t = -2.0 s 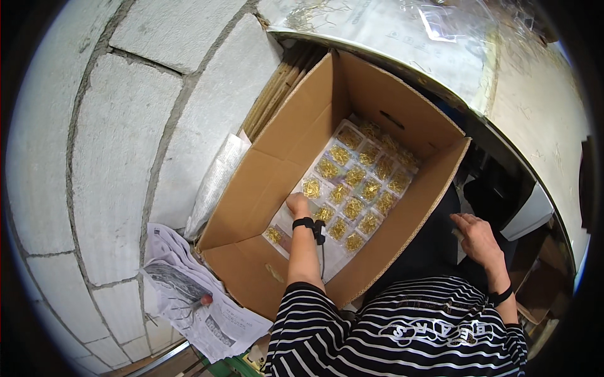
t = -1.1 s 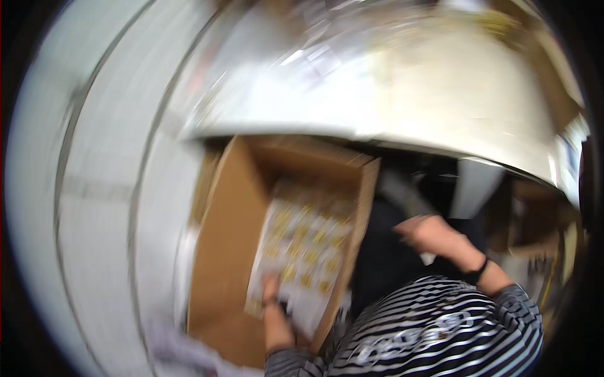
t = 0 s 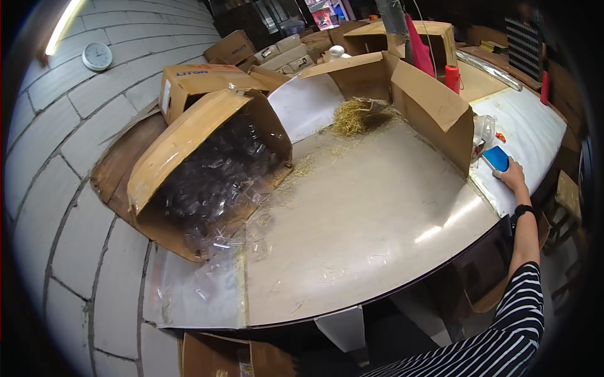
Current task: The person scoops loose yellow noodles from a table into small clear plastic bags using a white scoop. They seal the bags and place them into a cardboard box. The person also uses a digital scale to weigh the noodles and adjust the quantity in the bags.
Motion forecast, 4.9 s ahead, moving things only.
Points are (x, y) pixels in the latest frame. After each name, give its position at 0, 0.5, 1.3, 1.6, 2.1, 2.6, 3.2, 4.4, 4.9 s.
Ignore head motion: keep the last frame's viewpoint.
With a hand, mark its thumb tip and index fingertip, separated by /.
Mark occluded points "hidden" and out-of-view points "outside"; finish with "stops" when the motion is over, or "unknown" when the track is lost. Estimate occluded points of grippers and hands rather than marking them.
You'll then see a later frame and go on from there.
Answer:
blue digital scale: (496, 159) (440, 215) (404, 218) stops
small clear plastic pack of yellow strands: hidden (288, 295) (332, 271) (331, 272) (334, 272) (352, 283) (396, 247) (400, 210) (399, 210)
left hand: outside (276, 290)/(277, 288) (320, 260)/(322, 261) (304, 277)/(303, 270) (339, 291)/(317, 259) (357, 300)/(340, 264) (324, 307)/(304, 280) (203, 345)/(194, 337) (209, 355)/(207, 349)
right hand: (495, 175)/(510, 156) (438, 241)/(462, 201) (429, 255)/(414, 243) (423, 257)/(411, 244) (428, 258)/(414, 243) (373, 275)/(369, 267) (421, 243)/(416, 234) (416, 199)/(414, 199) (458, 197)/(453, 196)

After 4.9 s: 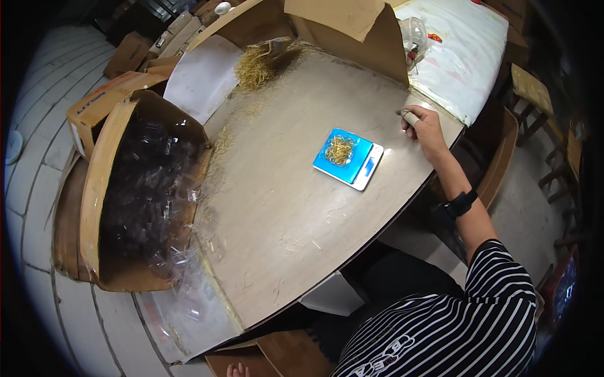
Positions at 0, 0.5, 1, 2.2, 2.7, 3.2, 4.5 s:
small clear plastic pack of yellow strands: (339, 150) (339, 150) (339, 150) (245, 234) (228, 227) (231, 243) (289, 247)
left hand: (234, 370)/(229, 364) (247, 336)/(236, 329) (295, 307)/(278, 291) (242, 243)/(229, 224) (225, 231)/(211, 216) (225, 245)/(213, 232) (290, 253)/(274, 237)
right hand: (404, 115)/(397, 114) (399, 120)/(392, 120) (354, 117)/(357, 116) (317, 223)/(311, 211) (327, 226)/(314, 217) (327, 231)/(313, 222) (303, 227)/(298, 223)

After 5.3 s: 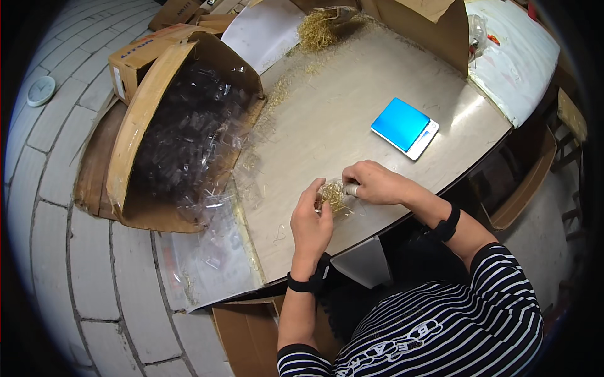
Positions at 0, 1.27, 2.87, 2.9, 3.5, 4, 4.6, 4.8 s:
small clear plastic pack of yellow strands: (332, 197) (320, 197) (265, 349) (264, 351) (279, 355) hidden hidden hidden
left hand: (325, 203)/(321, 180) (316, 199)/(307, 185) (242, 351)/(254, 341) (243, 353)/(255, 343) (270, 361)/(271, 357) (306, 362)/(304, 360) (318, 372)/(321, 375) (318, 373)/outside
right hand: (356, 187)/(350, 185) (350, 169)/(347, 162) (264, 341)/(269, 339) (262, 344)/(269, 342) (323, 300)/(321, 297) (345, 297)/(346, 295) (353, 301)/(353, 299) (357, 304)/(356, 301)

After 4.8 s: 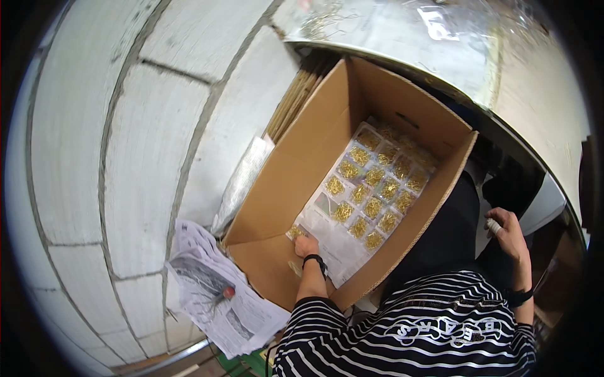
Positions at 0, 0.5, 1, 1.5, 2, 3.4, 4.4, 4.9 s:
small clear plastic pack of yellow strands: (296, 233) (301, 227) (393, 140) hidden hidden hidden hidden (553, 105)
left hand: (308, 235)/(303, 238) (311, 237)/(310, 238) (358, 179)/(361, 172) unknown
right hand: (490, 223)/(487, 219) (489, 228)/(483, 219) (488, 225)/(484, 212) (529, 248)/(525, 237) (535, 244)/(531, 235) (535, 241)/(529, 233) (572, 146)/(573, 132) unknown

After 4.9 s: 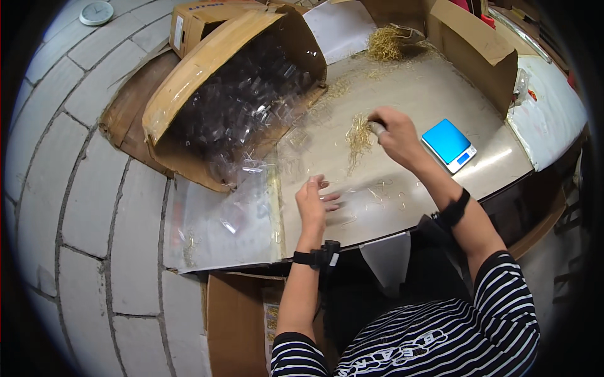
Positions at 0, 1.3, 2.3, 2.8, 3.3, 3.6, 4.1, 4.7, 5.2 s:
blue digital scale: (448, 145) (448, 145) (448, 145) (446, 141) (529, 134) (523, 120) (526, 125) stops
small clear plastic pack of yellow strands: (326, 196) (330, 222) (334, 221) (330, 224) (331, 249) (332, 262) (332, 283) (381, 291) (392, 291)
left hand: (311, 177)/(322, 177) (315, 213)/(328, 209) (312, 216)/(323, 211) (311, 217)/(319, 210) (307, 217)/(308, 205) (305, 218)/(307, 210) (308, 280)/(323, 276) (371, 279)/(383, 280) (382, 272)/(393, 273)
right hand: (375, 127)/(370, 125) (434, 148)/(425, 136) (468, 182)/(455, 171) (440, 165)/(457, 134) (521, 148)/(540, 137) (517, 136)/(531, 120) (439, 174)/(432, 160) (388, 120)/(384, 114) (410, 166)/(408, 163)

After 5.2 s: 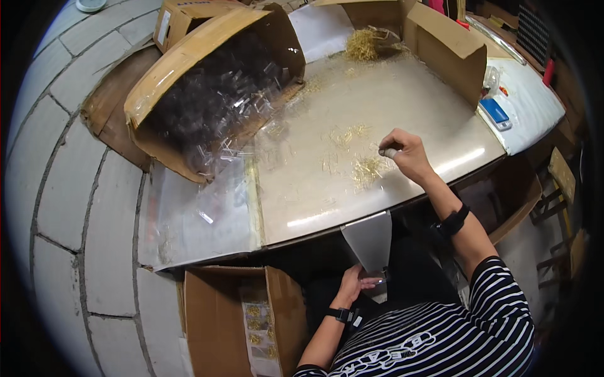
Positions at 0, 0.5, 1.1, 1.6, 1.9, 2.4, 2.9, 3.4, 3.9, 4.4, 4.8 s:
small clear plastic pack of yellow strands: (374, 281) (377, 279) (379, 279) (378, 281) (374, 282) (374, 281) (372, 288) (366, 278) (361, 281) (352, 277) (354, 281)
left hand: (361, 263)/(373, 264) (363, 262)/(375, 263) (364, 265)/(378, 265) (365, 267)/(377, 268) (363, 269)/(370, 267) (360, 263)/(372, 263) (362, 276)/(372, 277) (347, 259)/(365, 257) (340, 263)/(355, 260) (334, 269)/(346, 263) (338, 267)/(349, 264)
right hand: (384, 151)/(382, 148) (371, 143)/(381, 125) (386, 208)/(379, 194) (408, 231)/(402, 220) (337, 206)/(338, 181) (370, 250)/(359, 233) (403, 270)/(395, 259) (376, 290)/(362, 269) (373, 286)/(355, 270) (382, 266)/(373, 246) (372, 290)/(353, 269)

